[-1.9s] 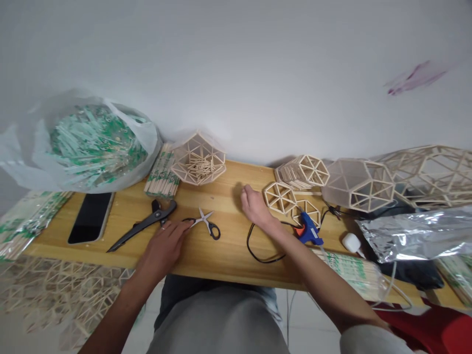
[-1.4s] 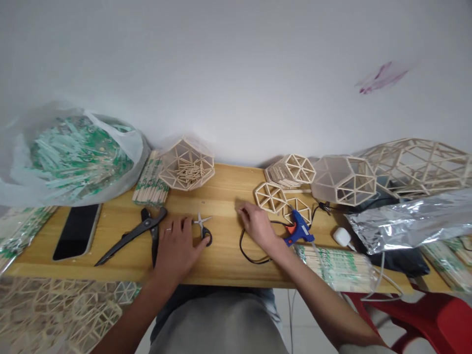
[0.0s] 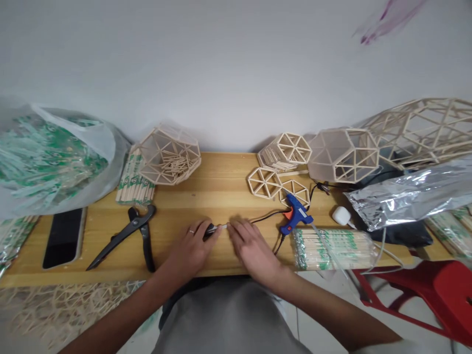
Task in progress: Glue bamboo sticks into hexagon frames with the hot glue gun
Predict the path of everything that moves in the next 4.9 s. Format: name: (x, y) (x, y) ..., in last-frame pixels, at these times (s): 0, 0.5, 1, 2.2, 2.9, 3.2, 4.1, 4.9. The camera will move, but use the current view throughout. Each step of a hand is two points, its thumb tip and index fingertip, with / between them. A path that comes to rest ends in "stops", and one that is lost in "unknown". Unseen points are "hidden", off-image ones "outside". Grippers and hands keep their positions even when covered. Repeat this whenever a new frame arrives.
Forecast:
small black-handled scissors: (214, 229) (215, 220) (214, 220) (196, 216) (191, 213) (189, 203) (188, 204) (183, 198)
left hand: (205, 240)/(222, 228) (206, 233)/(220, 221) (208, 228)/(220, 215) (193, 227)/(200, 213) (185, 220)/(195, 207) (185, 216)/(193, 202) (184, 214)/(191, 201) (181, 208)/(186, 197)
right hand: (234, 238)/(224, 227) (224, 237)/(223, 219) (220, 230)/(221, 211) (206, 226)/(206, 207) (198, 217)/(198, 202) (197, 212)/(197, 198) (195, 209)/(194, 196) (189, 202)/(189, 191)

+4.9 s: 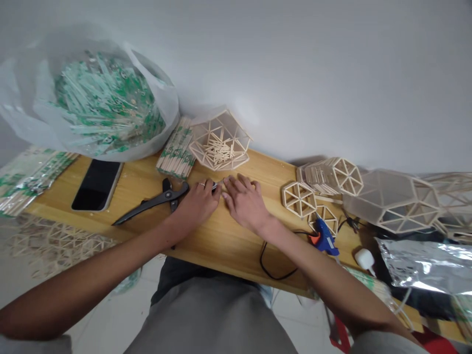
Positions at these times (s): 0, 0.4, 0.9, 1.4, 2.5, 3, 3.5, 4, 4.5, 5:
small black-handled scissors: (216, 186) (224, 192) (225, 189) (224, 188) (223, 188) (227, 178) (219, 186) (217, 176) (213, 187) (216, 192)
left hand: (212, 195)/(218, 185) (216, 203)/(225, 192) (220, 201)/(225, 187) (217, 201)/(227, 190) (217, 197)/(226, 190) (221, 192)/(225, 189) (215, 194)/(220, 191) (214, 191)/(218, 183) (210, 196)/(215, 188) (211, 204)/(219, 194)
right hand: (224, 192)/(223, 180) (232, 207)/(234, 192) (232, 196)/(232, 184) (232, 202)/(233, 188) (231, 196)/(231, 185) (232, 190)/(232, 178) (226, 190)/(225, 180) (223, 187)/(221, 179) (221, 192)/(218, 182) (224, 202)/(223, 190)

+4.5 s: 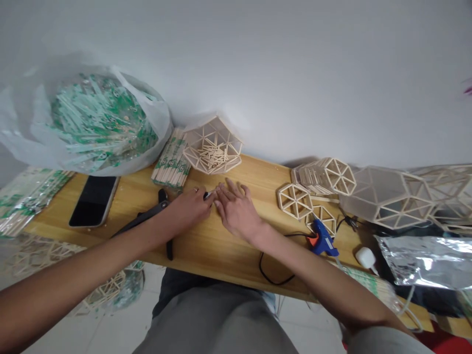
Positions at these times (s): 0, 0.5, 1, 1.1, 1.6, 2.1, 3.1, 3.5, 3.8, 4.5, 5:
small black-handled scissors: (209, 194) (212, 198) (221, 223) (219, 209) (215, 219) (214, 201) (223, 209) (223, 210) (222, 209) (216, 203) (212, 201)
left hand: (206, 203)/(211, 194) (207, 210)/(215, 200) (210, 236)/(224, 223) (210, 228)/(222, 216) (209, 224)/(221, 211) (209, 218)/(217, 210) (216, 224)/(228, 209) (215, 217)/(228, 205) (215, 215)/(226, 203) (207, 213)/(216, 210) (203, 211)/(211, 210)
right hand: (216, 198)/(214, 188) (220, 208)/(219, 197) (227, 237)/(228, 218) (226, 227)/(227, 210) (222, 221)/(222, 206) (222, 216)/(221, 203) (232, 222)/(232, 205) (231, 215)/(230, 201) (229, 212)/(229, 199) (224, 209)/(223, 196) (219, 208)/(218, 195)

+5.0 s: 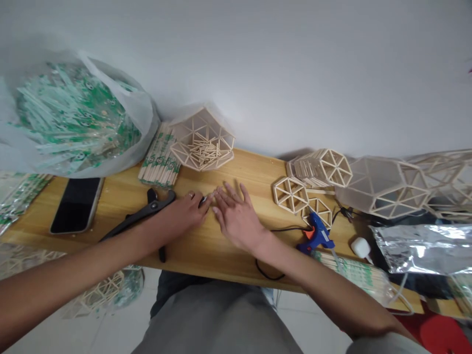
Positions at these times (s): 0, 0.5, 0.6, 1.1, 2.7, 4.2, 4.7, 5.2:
small black-handled scissors: (206, 199) (196, 213) (195, 202) (189, 203) (197, 221) (245, 192) stops
left hand: (196, 210)/(206, 208) (189, 222)/(201, 215) (188, 217)/(197, 212) (185, 216)/(195, 211) unknown
right hand: (213, 205)/(212, 192) (204, 217)/(205, 201) (203, 212)/(203, 196) (196, 209)/(195, 195) (204, 228)/(204, 211) (252, 207)/(250, 197) (252, 205)/(251, 194) (253, 201)/(251, 190)

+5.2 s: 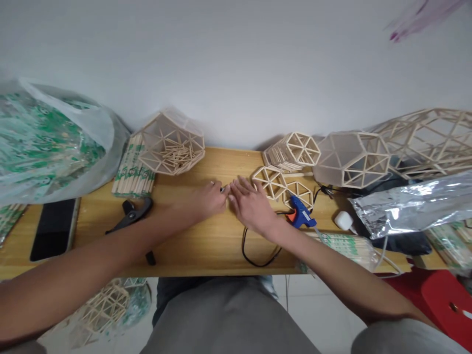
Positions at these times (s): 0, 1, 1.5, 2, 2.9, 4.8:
small black-handled scissors: (224, 189) (232, 202) (230, 220) (232, 200) (224, 203) (200, 226)
left hand: (223, 199)/(225, 191) (225, 224)/(228, 224) (227, 223)/(231, 219) (228, 216)/(227, 217) (221, 214)/(224, 207) unknown
right hand: (231, 196)/(230, 186) (237, 223)/(238, 208) (235, 222)/(235, 209) (238, 213)/(238, 201) (231, 213)/(230, 198) (207, 230)/(208, 212)

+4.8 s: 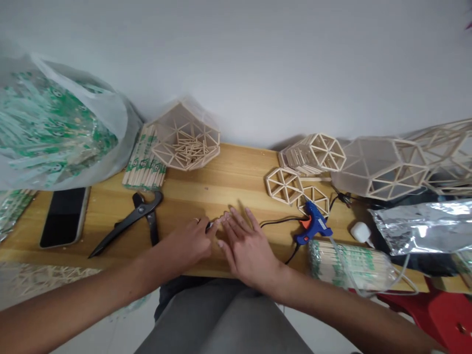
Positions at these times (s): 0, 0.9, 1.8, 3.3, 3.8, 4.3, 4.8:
small black-handled scissors: (212, 224) (199, 227) (201, 199) (221, 265) (231, 255) (231, 231) (238, 197)
right hand: (218, 230)/(219, 210) (204, 230)/(208, 210) (207, 215)/(210, 196) (230, 287)/(227, 261) (238, 277)/(236, 252) (240, 245)/(238, 224) (249, 214)/(245, 194)

